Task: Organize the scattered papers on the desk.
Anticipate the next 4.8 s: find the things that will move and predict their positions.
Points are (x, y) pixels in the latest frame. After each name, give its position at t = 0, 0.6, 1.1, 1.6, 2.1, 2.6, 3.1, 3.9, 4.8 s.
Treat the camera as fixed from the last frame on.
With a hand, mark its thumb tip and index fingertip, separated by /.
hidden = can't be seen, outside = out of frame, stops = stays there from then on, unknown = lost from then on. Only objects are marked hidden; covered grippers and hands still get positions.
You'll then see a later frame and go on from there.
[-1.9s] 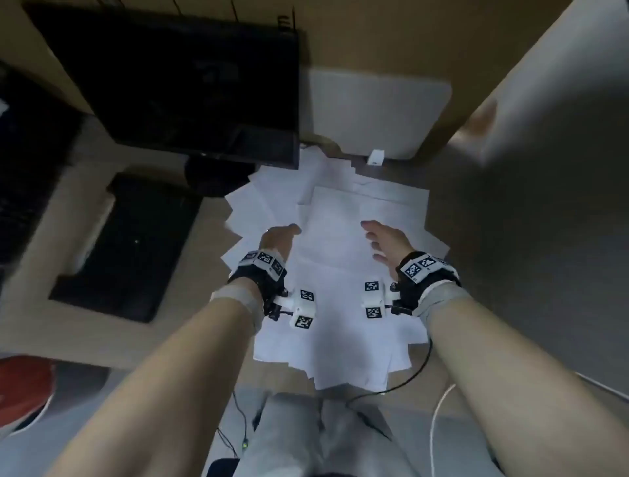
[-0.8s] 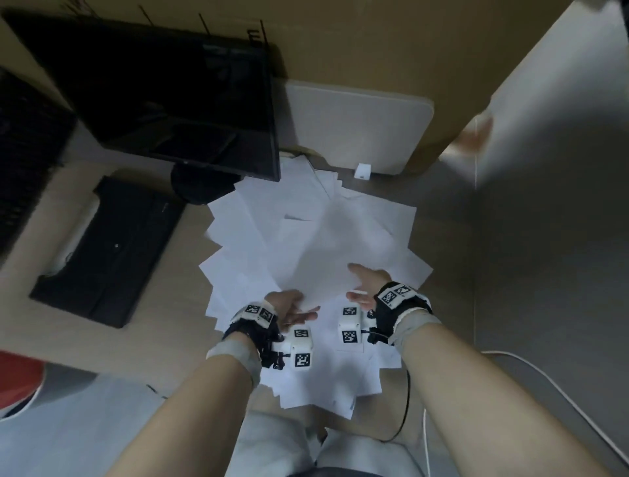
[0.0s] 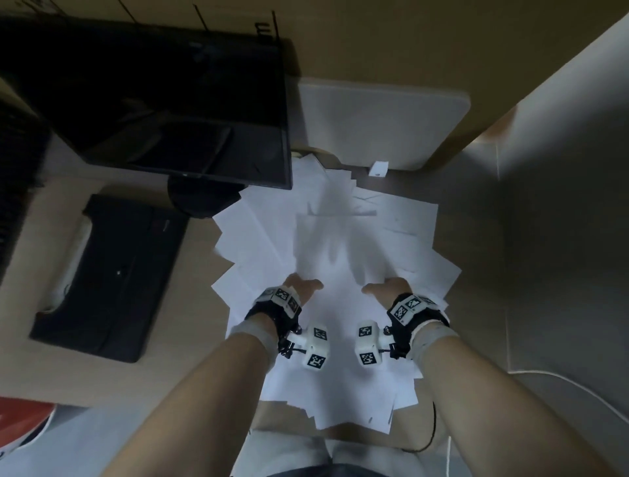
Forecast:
stack of white paper sheets: (342, 280) (318, 308) (374, 317) (318, 307) (317, 302) (315, 253) (307, 248) (391, 234) (381, 242)
left hand: (320, 285)/(297, 282) (292, 329)/(286, 327) (313, 310)/(287, 288) (274, 291)/(268, 277) (274, 287)/(237, 293) (284, 248)/(258, 251) (279, 243)/(273, 251) (341, 263)/(328, 251) (342, 243)/(331, 238)
right hand: (363, 289)/(376, 291) (362, 307)/(363, 309) (422, 317)/(419, 308) (343, 286)/(351, 259) (363, 279)/(372, 266) (348, 234)/(357, 224) (342, 235)/(346, 229) (452, 246)/(442, 240) (414, 254)/(419, 251)

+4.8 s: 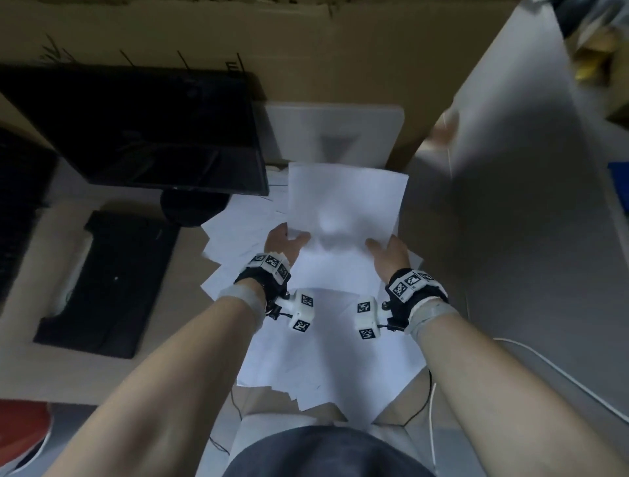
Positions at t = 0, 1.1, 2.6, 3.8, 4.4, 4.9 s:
stack of white paper sheets: (342, 231) (387, 323) (257, 292) (250, 223) (265, 237) (280, 280)
left hand: (308, 233)/(300, 232) (358, 316)/(351, 310) (233, 293)/(211, 295) (218, 250)/(214, 249) (238, 230)/(229, 216) (253, 264)/(251, 266)
right hand: (370, 239)/(376, 238) (415, 346)/(425, 343) (289, 284)/(320, 277) (293, 255)/(282, 248) (296, 230)/(312, 232) (298, 290)/(303, 288)

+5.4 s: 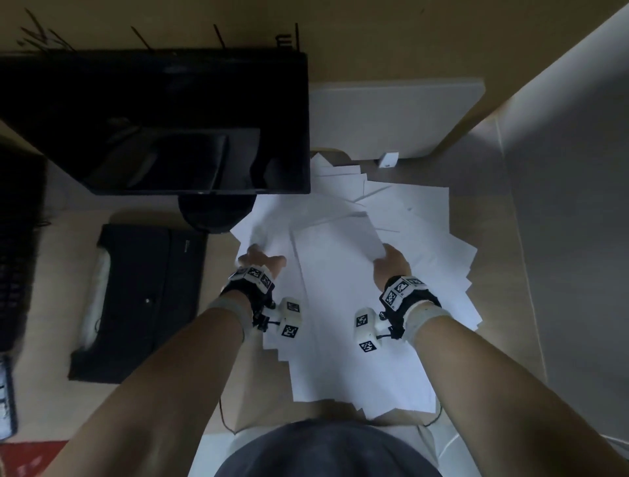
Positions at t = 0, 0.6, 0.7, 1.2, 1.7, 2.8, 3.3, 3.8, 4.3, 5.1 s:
stack of white paper sheets: (342, 285) (333, 293) (328, 296) (333, 293) (338, 289) (331, 286) (387, 290) (372, 297) (357, 303) (324, 287)
left hand: (283, 263)/(255, 249) (294, 258)/(290, 255) (295, 263)/(285, 256) (302, 271)/(286, 264) (297, 257)/(279, 255) (310, 290)/(284, 288) (316, 303)/(315, 307) (293, 324)/(283, 321) (293, 303)/(282, 285) (307, 291)/(295, 300)
right hand: (384, 261)/(377, 254) (369, 269)/(360, 255) (369, 270)/(353, 260) (342, 276)/(346, 231) (372, 265)/(378, 254) (364, 290)/(366, 289) (435, 306)/(448, 295) unknown

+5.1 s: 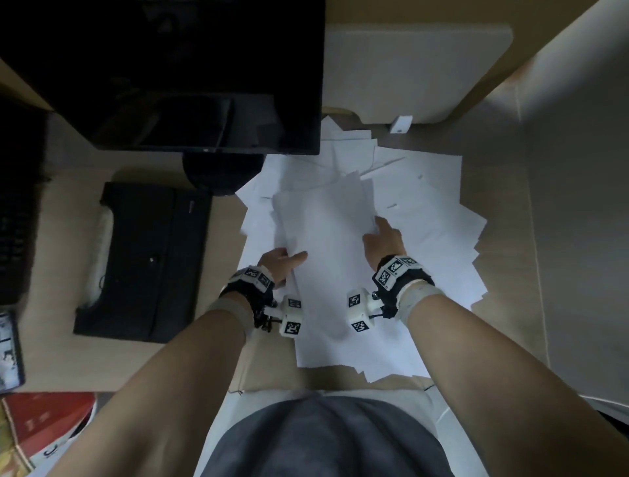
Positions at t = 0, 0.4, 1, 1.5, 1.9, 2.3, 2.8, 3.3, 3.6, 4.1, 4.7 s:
stack of white paper sheets: (329, 251) (338, 251) (288, 267) (298, 271) (371, 277) (372, 275) (348, 268) (382, 275) (379, 268) (349, 228) (349, 251)
left hand: (312, 252)/(299, 264) (319, 267)/(313, 256) (268, 282)/(258, 290) (277, 273)/(262, 274) (339, 252)/(338, 244) (344, 253)/(331, 230) (315, 260)/(294, 254) (355, 268)/(337, 253) (338, 250)/(322, 229) (319, 215)/(294, 195) (310, 231)/(288, 219)
right hand: (373, 236)/(374, 217) (382, 250)/(382, 229) (309, 255)/(336, 216) (331, 270)/(341, 265) (379, 296)/(386, 310) (389, 287)/(388, 301) (376, 273)/(395, 273) (402, 294)/(407, 299) (415, 286)/(424, 290) (371, 232)/(395, 248) (382, 259)/(386, 258)

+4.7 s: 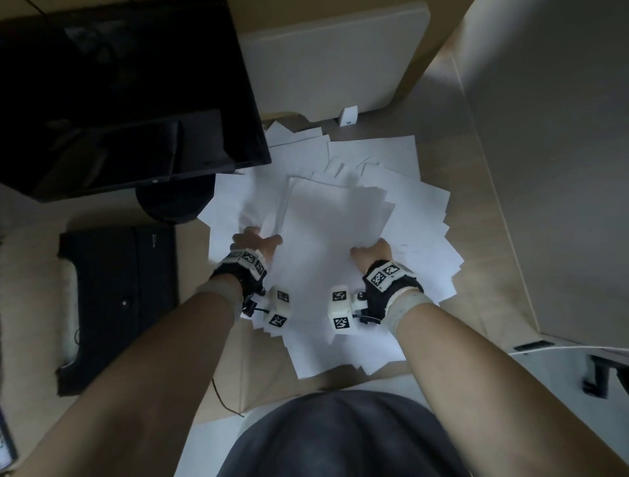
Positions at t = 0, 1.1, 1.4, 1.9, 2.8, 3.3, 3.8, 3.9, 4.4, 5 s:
stack of white paper sheets: (322, 251) (320, 263) (345, 248) (372, 182) (350, 189) (354, 187) (358, 185) (355, 185) (354, 181) (354, 161)
left hand: (279, 239)/(256, 232) (285, 285)/(264, 273) (303, 263)/(302, 244) (317, 205)/(311, 195) (315, 174)/(281, 162) (306, 124)/(280, 143) (322, 112)/(291, 130) (311, 121)/(288, 132) (313, 111)/(306, 135) (330, 131)/(300, 133)
right hand: (356, 252)/(360, 250) (352, 268)/(357, 257) (385, 253)/(392, 260) (423, 211)/(428, 215) (387, 174)/(420, 161) (416, 131)/(421, 147) (425, 127)/(430, 139) (424, 127)/(429, 138) (439, 111)/(436, 127) (390, 119)/(406, 126)

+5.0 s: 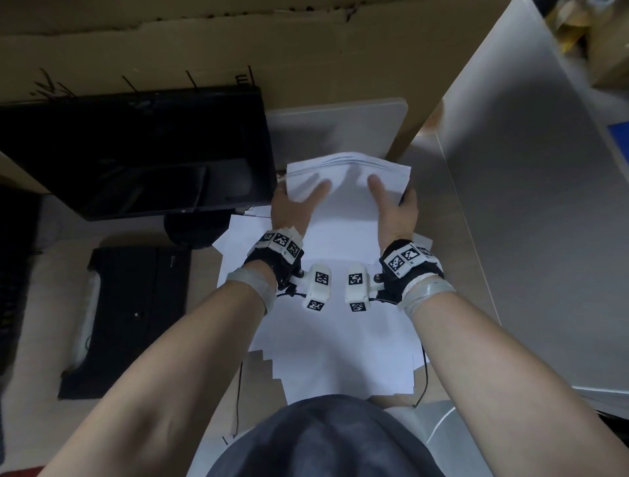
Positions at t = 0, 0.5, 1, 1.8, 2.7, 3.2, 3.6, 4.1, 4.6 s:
stack of white paper sheets: (344, 207) (332, 186) (330, 206) (328, 199) (375, 322) (358, 344) (355, 339) (316, 317) (324, 318)
left hand: (326, 183)/(304, 183) (288, 191)/(287, 186) (301, 216)/(294, 206) (300, 202)/(283, 207) (340, 307)/(325, 301) (339, 312)/(334, 294) (329, 315)/(325, 304) (281, 315)/(271, 304) (298, 327)/(272, 319)
right hand: (371, 178)/(387, 184) (364, 187)/(369, 179) (354, 210)/(364, 198) (351, 202)/(356, 198) (397, 338)/(398, 347) (367, 367)/(363, 378) unknown

